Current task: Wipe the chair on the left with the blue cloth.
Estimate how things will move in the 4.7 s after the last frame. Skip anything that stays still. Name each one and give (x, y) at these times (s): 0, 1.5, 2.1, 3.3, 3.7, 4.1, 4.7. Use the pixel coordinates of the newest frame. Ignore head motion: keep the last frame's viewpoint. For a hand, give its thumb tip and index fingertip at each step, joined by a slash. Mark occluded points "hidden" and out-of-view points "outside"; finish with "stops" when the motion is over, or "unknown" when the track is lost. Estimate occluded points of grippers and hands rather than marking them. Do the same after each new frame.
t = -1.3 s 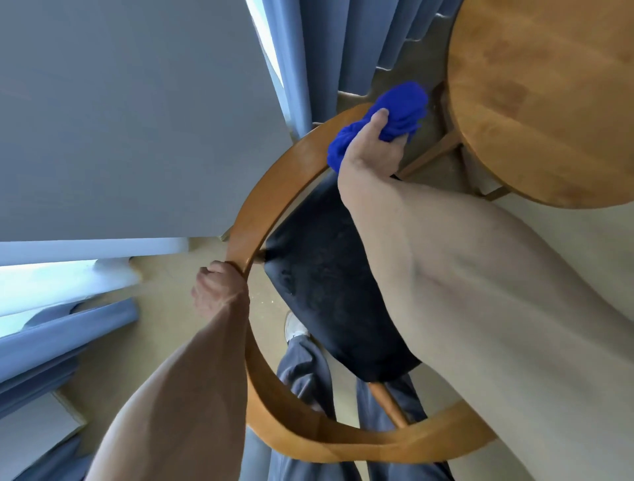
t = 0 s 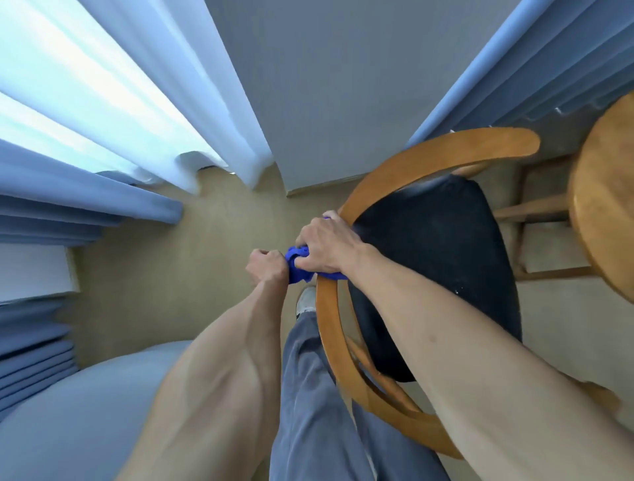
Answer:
blue cloth: (305, 264) (360, 189) (512, 122) (398, 424) (540, 401) (549, 366) (439, 275)
left hand: (268, 257)/(271, 255) (333, 213)/(335, 218) (340, 205)/(344, 220) (339, 338)/(329, 320) (447, 386)/(435, 365) (476, 372)/(462, 356) (396, 286)/(394, 280)
right hand: (301, 256)/(316, 260) (378, 174)/(382, 175) (516, 127)/(532, 127) (414, 448)/(419, 421) (549, 417)/(548, 402) (551, 359)/(553, 349) (435, 251)/(436, 243)

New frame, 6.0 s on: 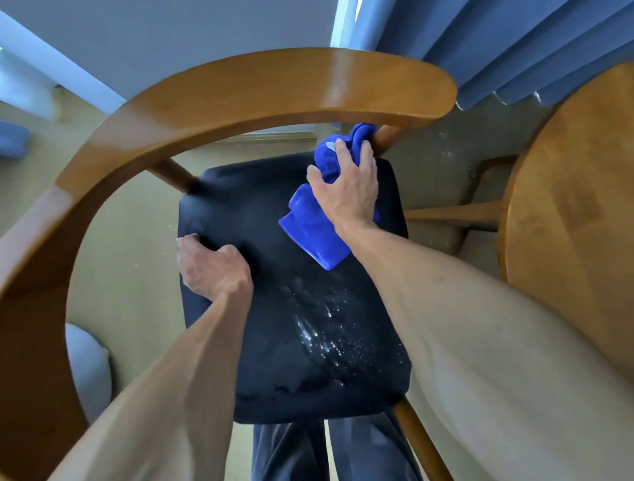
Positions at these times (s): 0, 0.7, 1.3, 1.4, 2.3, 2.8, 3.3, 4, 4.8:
blue cloth: (327, 198) (280, 186) (389, 218) (382, 219) (376, 214) (381, 283) (376, 404) (301, 267) (305, 374)
left hand: (217, 254)/(202, 240) (219, 265)/(196, 238) (301, 241)/(293, 213) (299, 244)/(294, 215) (303, 244)/(295, 221) (285, 292)/(277, 272) (263, 369)/(247, 355) (218, 323)/(194, 300) (235, 323)/(235, 297)
right hand: (315, 165)/(339, 143) (283, 188)/(267, 168) (421, 201)/(440, 191) (388, 194)/(422, 180) (391, 210)/(408, 199) (395, 282)/(415, 276) (371, 411)/(384, 387) (299, 272)/(307, 245) (294, 372)/(313, 354)

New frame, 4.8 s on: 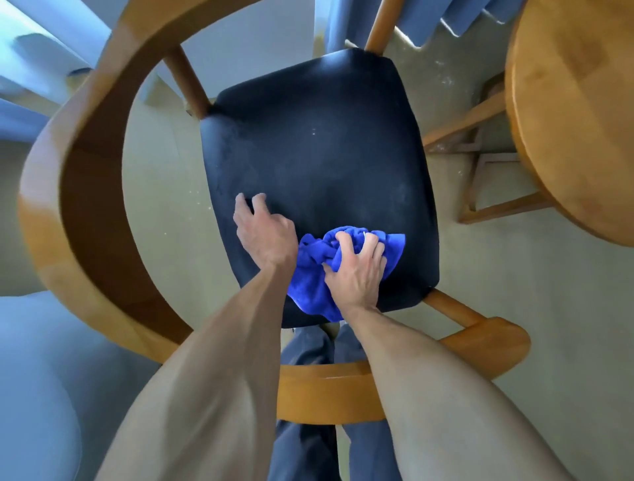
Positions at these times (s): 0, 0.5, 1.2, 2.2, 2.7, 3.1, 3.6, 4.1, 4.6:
blue cloth: (337, 266) (332, 148) (316, 114) (412, 225) (308, 148) (255, 128) (252, 116) (204, 172) (206, 177)
left hand: (265, 219)/(262, 200) (318, 183)/(292, 153) (219, 218)/(211, 212) (324, 236)/(314, 213) (239, 229)/(217, 216) (281, 155)/(232, 121) (271, 124)/(253, 85) (220, 185)/(187, 158) (219, 179)/(191, 153)
right hand: (326, 267)/(342, 246) (340, 128)/(368, 114) (287, 107)/(306, 82) (432, 217)/(450, 210) (295, 129)/(308, 115) (348, 121)/(355, 93) (357, 145)/(367, 121) (353, 152)/(369, 122) (329, 169)/(322, 148)

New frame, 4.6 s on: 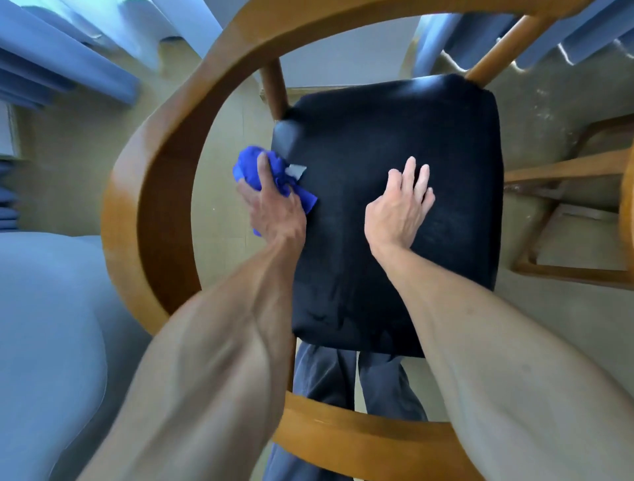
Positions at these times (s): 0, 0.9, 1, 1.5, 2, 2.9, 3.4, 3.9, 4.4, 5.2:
blue cloth: (269, 183) (348, 268) (328, 221) (379, 140) (447, 125) (372, 210) (388, 335) outside outside (336, 355)
left hand: (281, 188)/(261, 157) (381, 270)/(371, 268) (366, 217)/(354, 215) (306, 164)/(291, 143) (312, 191)/(292, 172) (304, 236)/(306, 213) (281, 340)/(270, 295) outside outside/(249, 456) (332, 353)/(320, 348)
right hand: (395, 202)/(393, 178) (450, 240)/(455, 215) (462, 240)/(466, 210) (363, 152)/(397, 101) (440, 151)/(457, 112) (380, 233)/(383, 204) (392, 327)/(413, 309) outside outside (333, 361)/(347, 348)

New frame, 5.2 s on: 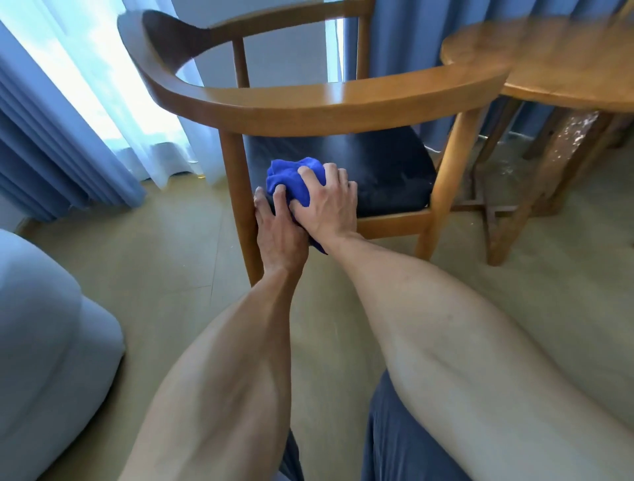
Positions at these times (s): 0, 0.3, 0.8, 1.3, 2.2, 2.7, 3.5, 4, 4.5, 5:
blue cloth: (297, 188) (399, 176) (390, 180) (282, 193) (278, 208) (404, 179) (417, 161) (276, 196) stops
left hand: (296, 218)/(280, 189) (284, 205)/(285, 186) (209, 176)/(230, 193) (239, 252)/(233, 236) (179, 182)/(162, 168) (253, 70)/(263, 83) (250, 77)/(264, 91) (248, 72)/(258, 87) (231, 245)/(216, 231) (197, 267)/(173, 242)
right hand: (295, 198)/(306, 176) (413, 186)/(415, 157) (388, 174)/(407, 157) (287, 201)/(278, 175) (270, 223)/(273, 181) (398, 191)/(435, 160) (392, 169)/(392, 167) (288, 169)/(282, 160) (286, 206)/(275, 164) (274, 202)/(279, 176)

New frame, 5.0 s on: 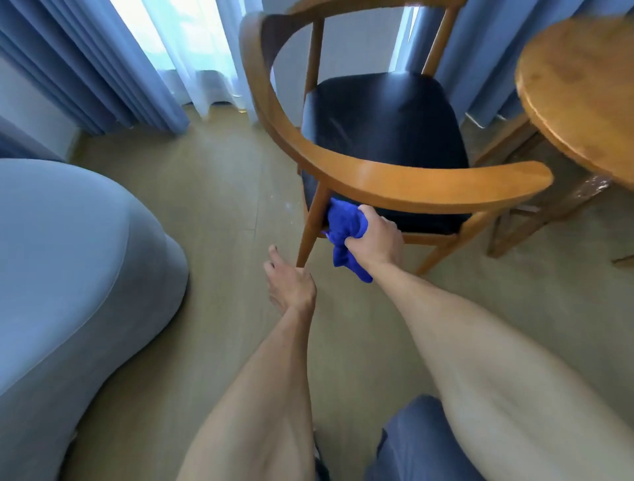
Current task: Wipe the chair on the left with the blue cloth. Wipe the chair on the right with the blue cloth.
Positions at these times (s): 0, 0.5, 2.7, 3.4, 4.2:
blue cloth: (348, 234) (342, 72) (262, 177) outside outside
left hand: (292, 272)/(273, 248) (266, 143)/(248, 132) (273, 175)/(265, 182) outside outside
right hand: (350, 240)/(355, 215) (358, 69)/(364, 55) (358, 141)/(358, 141) outside outside

